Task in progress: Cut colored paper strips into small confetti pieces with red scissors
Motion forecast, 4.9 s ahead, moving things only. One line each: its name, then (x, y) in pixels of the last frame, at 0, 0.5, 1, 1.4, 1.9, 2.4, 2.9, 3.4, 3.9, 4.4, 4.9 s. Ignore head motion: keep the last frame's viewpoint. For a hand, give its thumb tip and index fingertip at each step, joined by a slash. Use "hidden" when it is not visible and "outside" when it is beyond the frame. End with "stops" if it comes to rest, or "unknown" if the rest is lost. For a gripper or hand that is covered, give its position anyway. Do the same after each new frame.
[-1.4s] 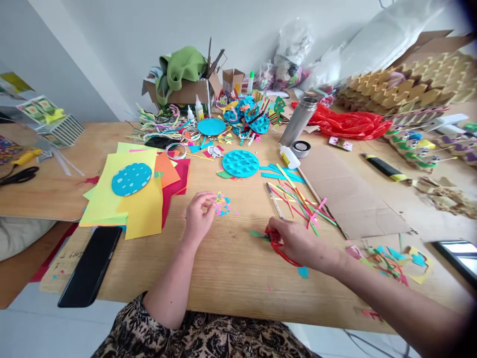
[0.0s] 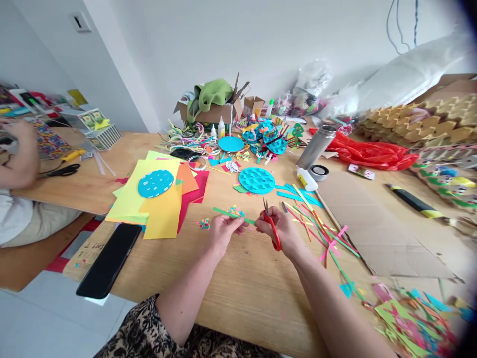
red-handled scissors: (271, 225) (271, 230) (289, 265) (296, 280) (299, 285) (300, 286) (304, 287) (272, 223) (262, 220) (263, 224) (262, 225)
green paper strip: (233, 216) (234, 216) (245, 220) (259, 233) (261, 235) (262, 236) (264, 237) (232, 213) (225, 211) (227, 214) (236, 225)
left hand: (246, 218)/(246, 221) (247, 220)/(247, 223) (263, 228)/(263, 230) (281, 244)/(278, 246) (284, 246)/(283, 249) (285, 248)/(285, 251) (287, 248)/(285, 251) (254, 218)/(255, 217) (244, 214)/(245, 213) (246, 219)/(247, 220) (231, 210)/(236, 218)
right hand: (254, 222)/(263, 222) (253, 224)/(261, 224) (267, 252)/(277, 263) (276, 266)/(286, 283) (276, 269)/(288, 284) (276, 269)/(290, 285) (283, 267)/(298, 287) (261, 210)/(259, 224) (252, 209)/(251, 221) (248, 219)/(252, 220) (248, 225)/(253, 223)

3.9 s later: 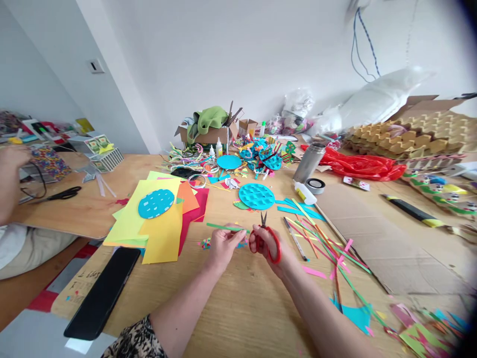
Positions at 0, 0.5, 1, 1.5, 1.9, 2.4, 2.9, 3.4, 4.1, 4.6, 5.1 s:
red-handled scissors: (265, 237) (266, 241) (265, 242) (261, 246) (259, 246) (254, 256) (252, 257) (254, 252) (257, 258) stops
green paper strip: (227, 229) (230, 232) (239, 243) (227, 257) (228, 248) (232, 252) (230, 253) (230, 253) (229, 253) (231, 255) (232, 256)
left hand: (247, 231)/(248, 230) (248, 236)/(250, 238) (233, 227)/(239, 235) (244, 249)/(244, 254) (242, 233)/(243, 234) (239, 231)/(238, 236) (240, 232)/(238, 235) (234, 228)/(234, 229) (242, 232)/(241, 236) (243, 235)/(241, 239) (243, 237)/(242, 240)
right hand: (254, 225)/(254, 238) (251, 236)/(255, 237) (252, 242)/(256, 240) (247, 247)/(254, 245) (247, 235)/(252, 250) (236, 248)/(246, 257) (235, 249)/(248, 258) (252, 249)/(258, 249) (238, 249)/(250, 260) stops

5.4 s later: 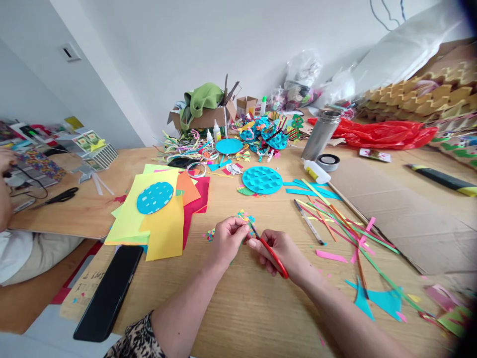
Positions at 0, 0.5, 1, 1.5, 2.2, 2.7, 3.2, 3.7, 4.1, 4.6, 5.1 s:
green paper strip: (239, 248) (239, 249) (239, 250) (239, 250) (236, 247) (239, 233) stops

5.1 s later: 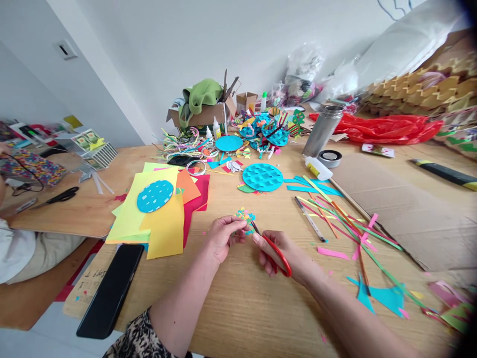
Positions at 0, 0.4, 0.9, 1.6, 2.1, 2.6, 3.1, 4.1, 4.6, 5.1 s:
right hand: (248, 234)/(261, 252) (248, 234)/(257, 250) (246, 235)/(258, 249) (245, 236)/(258, 248) (245, 237)/(259, 248) (246, 236)/(258, 246) (247, 233)/(261, 247) (246, 246)/(261, 254) stops

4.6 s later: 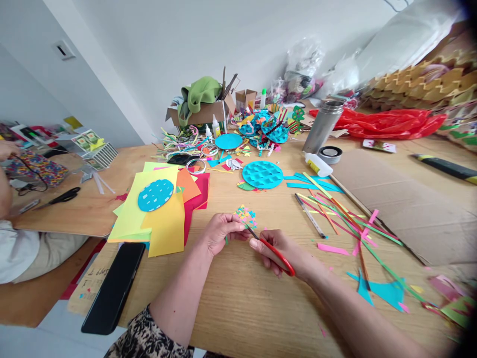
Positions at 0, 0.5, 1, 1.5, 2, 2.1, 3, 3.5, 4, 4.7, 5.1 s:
green paper strip: (234, 235) (234, 235) (234, 235) (234, 234) (234, 232) (236, 230) (243, 235) (244, 235) (243, 236) (243, 235) (236, 232)
right hand: (246, 244)/(262, 251) (247, 245)/(262, 253) (246, 245)/(262, 253) (246, 245)/(263, 251) (247, 241)/(265, 249) (247, 238)/(264, 249) (247, 235)/(259, 247) (246, 235)/(259, 247) (246, 235)/(260, 247) (248, 233)/(261, 245) (247, 240)/(264, 250)

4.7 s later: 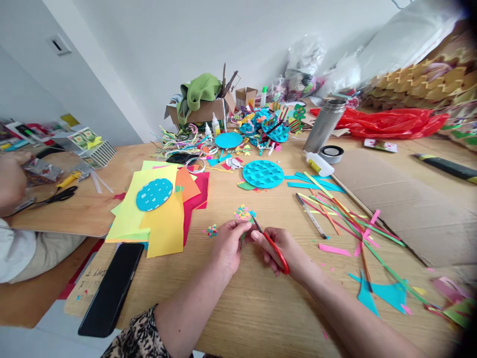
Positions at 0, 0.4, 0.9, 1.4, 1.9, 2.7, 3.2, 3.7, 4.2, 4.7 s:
right hand: (248, 233)/(262, 246) (248, 241)/(265, 251) (248, 247)/(265, 256) (249, 247)/(265, 256) (247, 248)/(265, 252) (247, 247)/(265, 253) (247, 249)/(264, 254) (246, 247)/(265, 252) (248, 239)/(266, 249) (249, 235)/(261, 247)

